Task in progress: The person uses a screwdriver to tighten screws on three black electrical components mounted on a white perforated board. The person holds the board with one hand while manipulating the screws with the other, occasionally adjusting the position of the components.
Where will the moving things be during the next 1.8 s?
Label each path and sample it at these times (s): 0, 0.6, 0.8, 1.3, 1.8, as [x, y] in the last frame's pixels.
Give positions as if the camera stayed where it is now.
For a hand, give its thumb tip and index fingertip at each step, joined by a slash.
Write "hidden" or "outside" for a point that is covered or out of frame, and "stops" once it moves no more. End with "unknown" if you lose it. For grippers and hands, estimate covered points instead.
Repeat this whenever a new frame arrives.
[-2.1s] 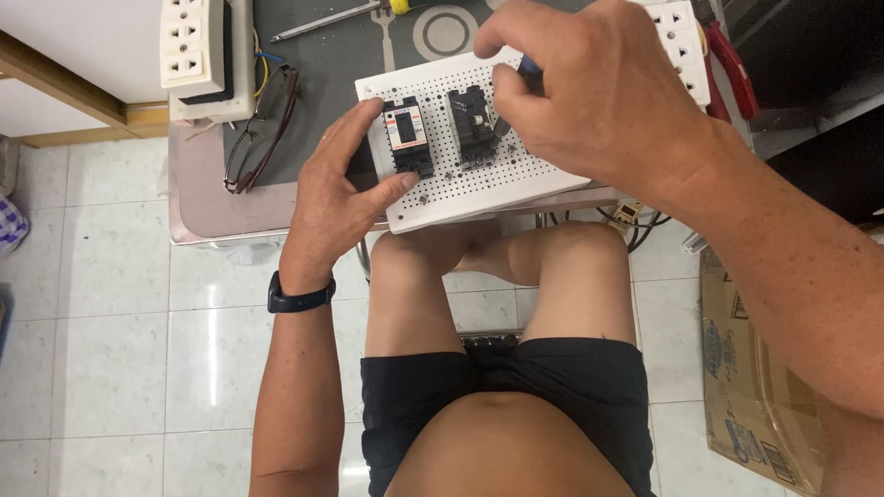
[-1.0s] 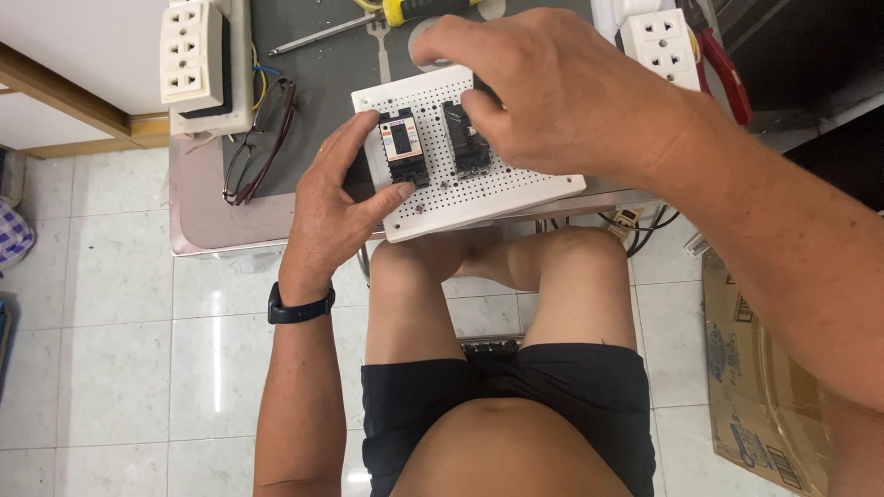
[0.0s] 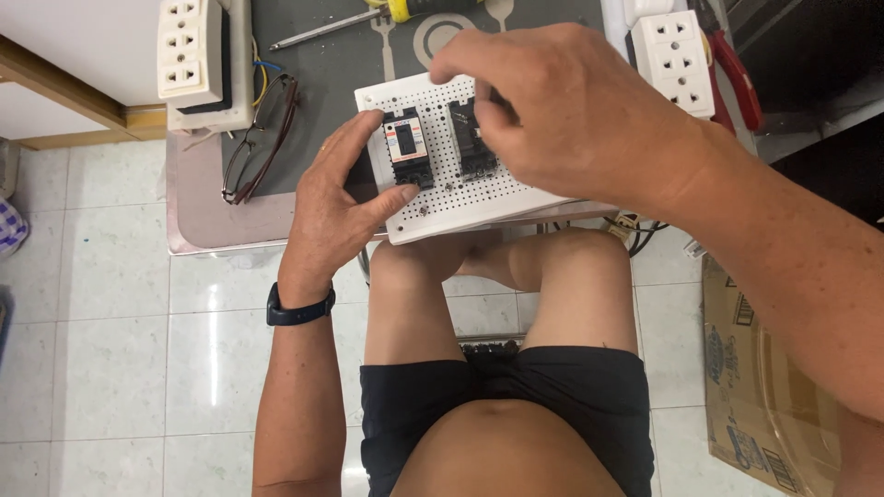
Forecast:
right hand: [492, 92]/[445, 76] [455, 92]/[473, 60] [485, 107]/[435, 87] [457, 87]/[453, 56] [492, 114]/[421, 88]

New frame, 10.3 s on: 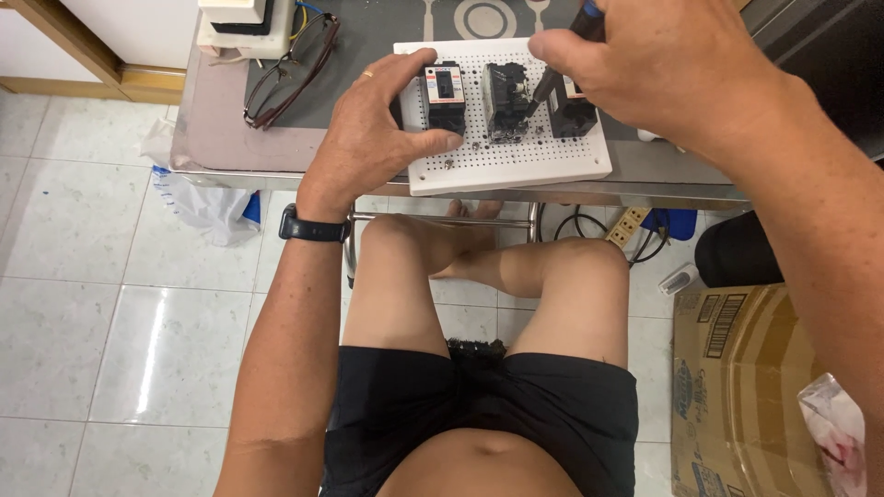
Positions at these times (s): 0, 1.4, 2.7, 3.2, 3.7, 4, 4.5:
blue and black screwdriver: [572, 47] [561, 42] [555, 44] [551, 51] [547, 44] [552, 41] [550, 34]
right hand: [547, 41]/[604, 33] [552, 37]/[551, 42] [520, 26]/[567, 36] [528, 37]/[566, 27] [546, 41]/[591, 60] [540, 41]/[545, 33] [531, 50]/[542, 28]

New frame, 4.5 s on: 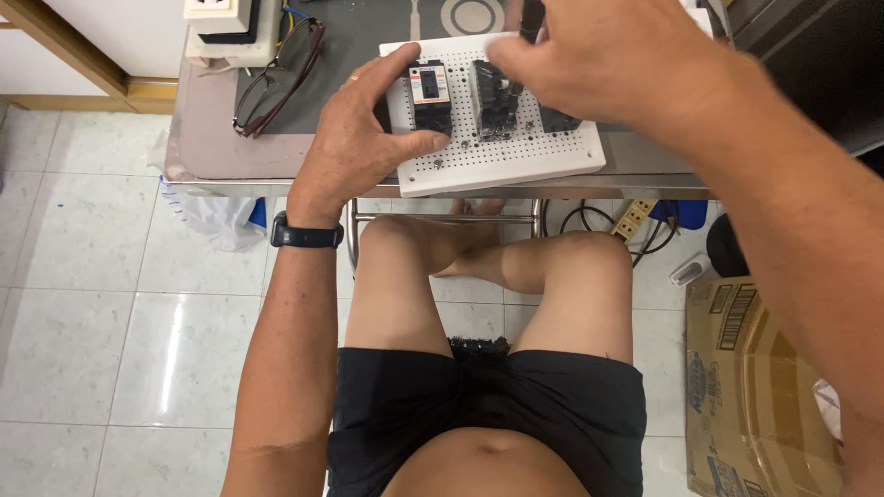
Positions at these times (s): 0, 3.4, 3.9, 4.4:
right hand: [509, 47]/[521, 24] [532, 33]/[565, 36] [535, 23]/[565, 20] [523, 26]/[555, 16]

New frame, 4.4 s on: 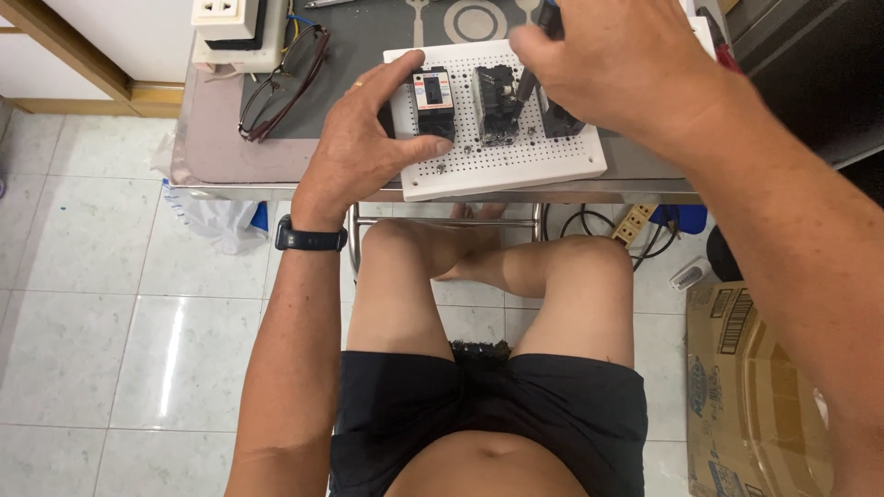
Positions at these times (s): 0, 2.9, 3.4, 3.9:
right hand: [524, 33]/[556, 23] [535, 37]/[565, 23] [529, 25]/outside [542, 38]/[542, 18]

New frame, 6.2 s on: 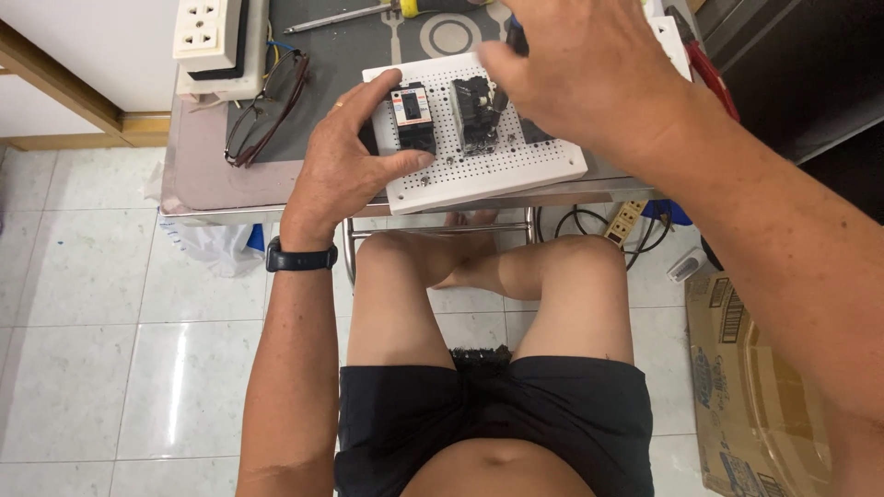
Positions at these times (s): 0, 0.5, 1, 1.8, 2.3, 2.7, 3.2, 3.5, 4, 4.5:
blue and black screwdriver: hidden [512, 40] [530, 50] [559, 66] [558, 68] [545, 66] [547, 59] [537, 65] [537, 61] [543, 66]

